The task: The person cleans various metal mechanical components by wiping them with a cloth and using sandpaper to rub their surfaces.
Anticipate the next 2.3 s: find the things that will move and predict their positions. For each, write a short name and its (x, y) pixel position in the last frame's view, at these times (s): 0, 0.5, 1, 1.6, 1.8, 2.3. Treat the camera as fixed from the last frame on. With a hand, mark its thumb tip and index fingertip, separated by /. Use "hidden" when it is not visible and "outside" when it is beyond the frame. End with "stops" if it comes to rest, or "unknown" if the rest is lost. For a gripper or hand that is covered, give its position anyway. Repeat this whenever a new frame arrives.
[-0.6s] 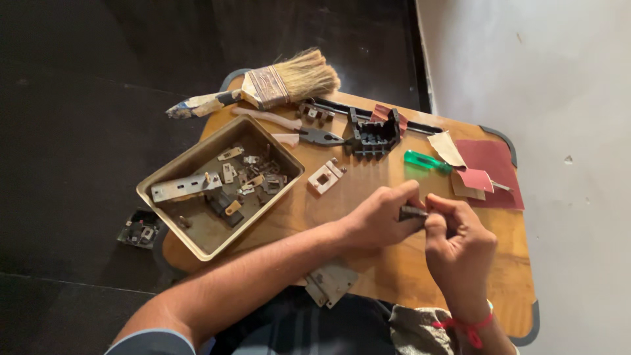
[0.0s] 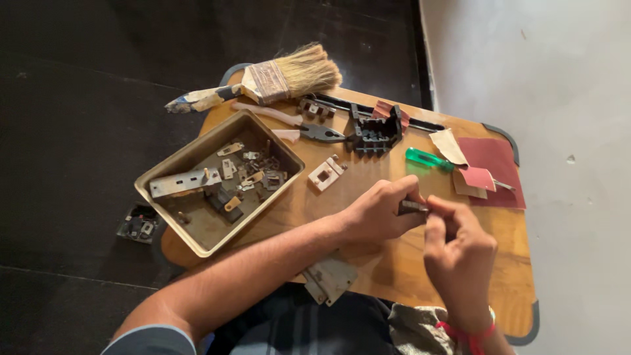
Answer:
right hand: (437, 213)/(433, 199) (432, 219)/(431, 204) (433, 214)/(435, 202) (476, 187)/(465, 178) (473, 195)/(457, 195) (444, 211)/(447, 199)

